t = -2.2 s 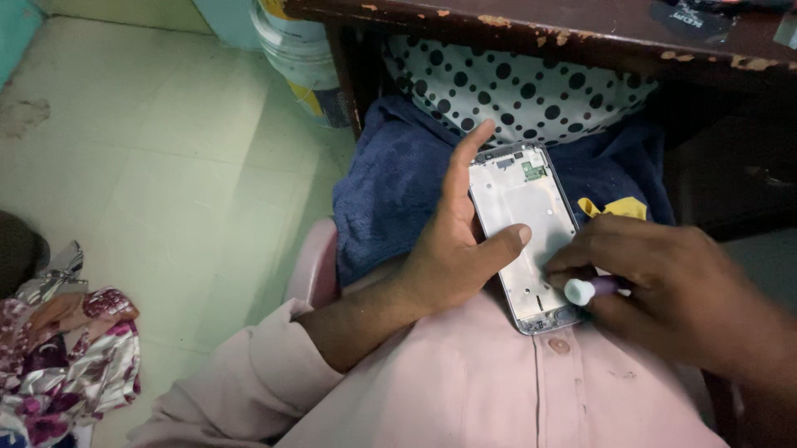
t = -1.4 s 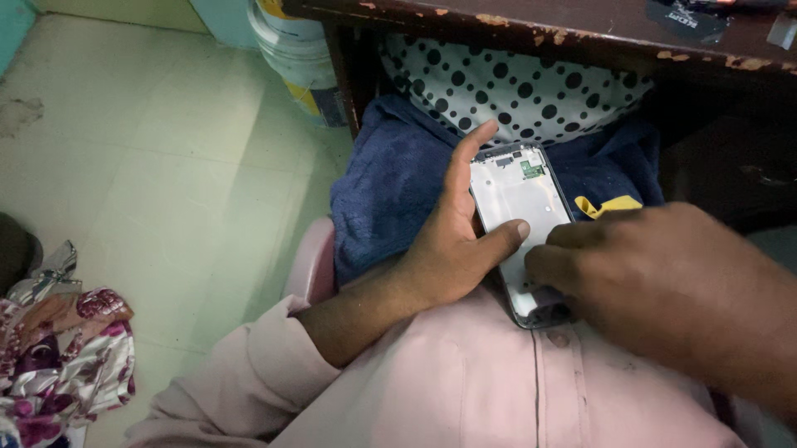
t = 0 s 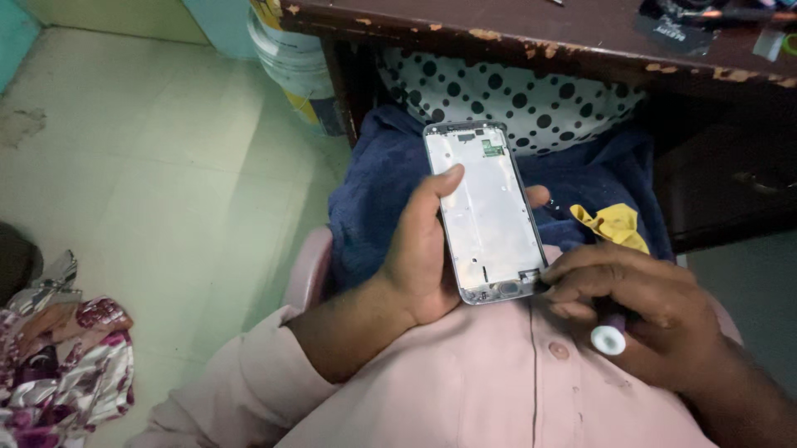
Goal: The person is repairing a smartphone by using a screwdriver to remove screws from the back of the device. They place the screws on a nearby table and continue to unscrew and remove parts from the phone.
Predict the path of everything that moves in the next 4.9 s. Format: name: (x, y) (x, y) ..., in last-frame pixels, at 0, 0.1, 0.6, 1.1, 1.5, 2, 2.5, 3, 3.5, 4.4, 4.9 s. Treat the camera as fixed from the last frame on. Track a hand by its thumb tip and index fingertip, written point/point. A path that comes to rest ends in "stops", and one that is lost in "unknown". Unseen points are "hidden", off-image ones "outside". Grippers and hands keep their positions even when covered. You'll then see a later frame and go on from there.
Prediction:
opened smartphone frame: (486, 213) (485, 216) (481, 220) (476, 218) (472, 217) (470, 217) (471, 216) (480, 222) (481, 225) (474, 222) (479, 226)
purple and white screwdriver: (610, 329) (619, 330) (575, 329) (558, 327) (585, 322) (564, 333) (665, 298) (652, 252) (637, 256) (606, 319) (605, 303)
left hand: (454, 173)/(511, 172) (450, 166)/(516, 172) (447, 167)/(509, 175) (439, 172)/(506, 182) (433, 173)/(498, 172) (432, 174)/(498, 176) (424, 168)/(497, 167) (429, 162)/(508, 174) (433, 164)/(510, 181) (431, 167)/(501, 182) (445, 172)/(508, 195)
right hand: (568, 320)/(562, 296) (563, 316)/(559, 291) (555, 324)/(535, 293) (545, 335)/(526, 293) (534, 310)/(534, 281) (545, 321)/(528, 290) (674, 259)/(654, 253) (632, 254)/(749, 177) (603, 269)/(709, 186) (627, 334)/(619, 295) (625, 308)/(595, 254)

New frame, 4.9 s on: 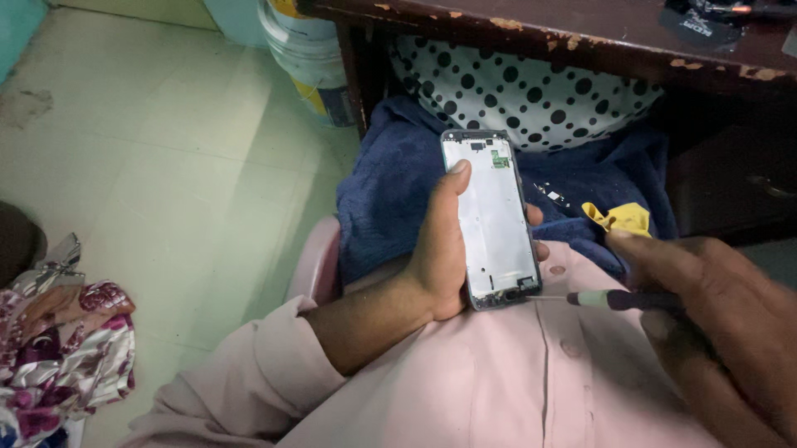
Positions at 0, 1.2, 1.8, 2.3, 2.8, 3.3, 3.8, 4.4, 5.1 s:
purple and white screwdriver: (619, 300) (615, 301) (620, 302) (614, 303) (613, 302) (613, 302) (608, 307) (610, 311) (599, 300)
right hand: (640, 305)/(610, 250) (629, 299)/(605, 248) (637, 303)/(605, 261) (630, 311)/(602, 251) (638, 316)/(608, 247) (625, 316)/(598, 257) (614, 320)/(595, 269) (628, 332)/(596, 270) (616, 325)/(588, 265)

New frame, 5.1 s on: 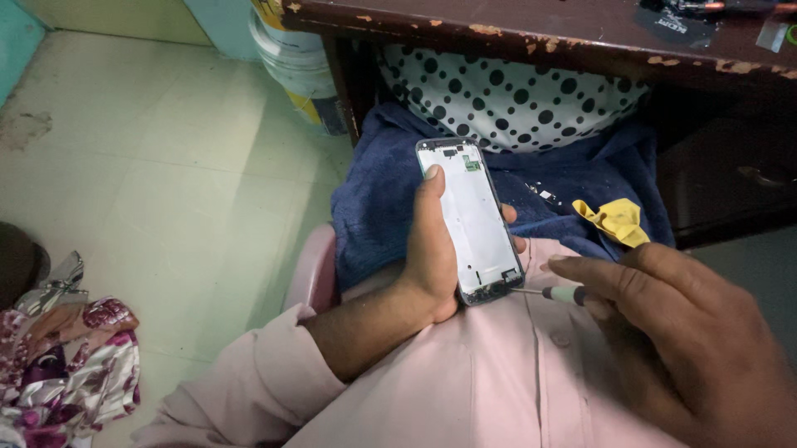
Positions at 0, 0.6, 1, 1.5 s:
opened smartphone frame: (471, 221) (498, 226) (532, 237) (530, 232)
purple and white screwdriver: (583, 296) (706, 199) (619, 185) (627, 114)
left hand: (431, 170)/(497, 190) (476, 186)/(534, 190) (529, 222)/(557, 207) (529, 235)/(558, 209)
right hand: (600, 320)/(571, 263) (668, 220)/(659, 178) (574, 194)/(565, 145) (634, 56)/(610, 60)

